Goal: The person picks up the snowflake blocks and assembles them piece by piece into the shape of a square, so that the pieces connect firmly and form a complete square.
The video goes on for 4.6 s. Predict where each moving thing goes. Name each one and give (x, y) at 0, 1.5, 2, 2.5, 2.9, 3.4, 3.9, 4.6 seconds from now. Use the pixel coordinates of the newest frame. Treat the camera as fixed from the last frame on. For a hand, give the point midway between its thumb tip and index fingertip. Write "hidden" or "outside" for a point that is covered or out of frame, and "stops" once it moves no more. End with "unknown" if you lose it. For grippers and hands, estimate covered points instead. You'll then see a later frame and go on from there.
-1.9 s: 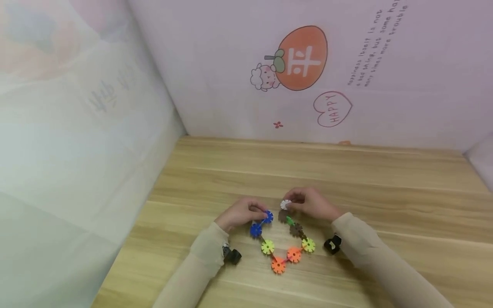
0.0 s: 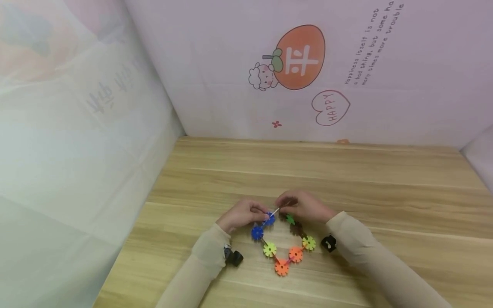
white snowflake block: (275, 211) (278, 213) (278, 214) (279, 215) (279, 213) (280, 215) (281, 215) (286, 210)
left hand: (274, 216) (276, 217) (276, 218) (277, 217) (278, 216) (279, 217) (280, 217) (284, 209)
right hand: (282, 208) (292, 205) (291, 205) (289, 205) (291, 205) (292, 207) (294, 208) (297, 206)

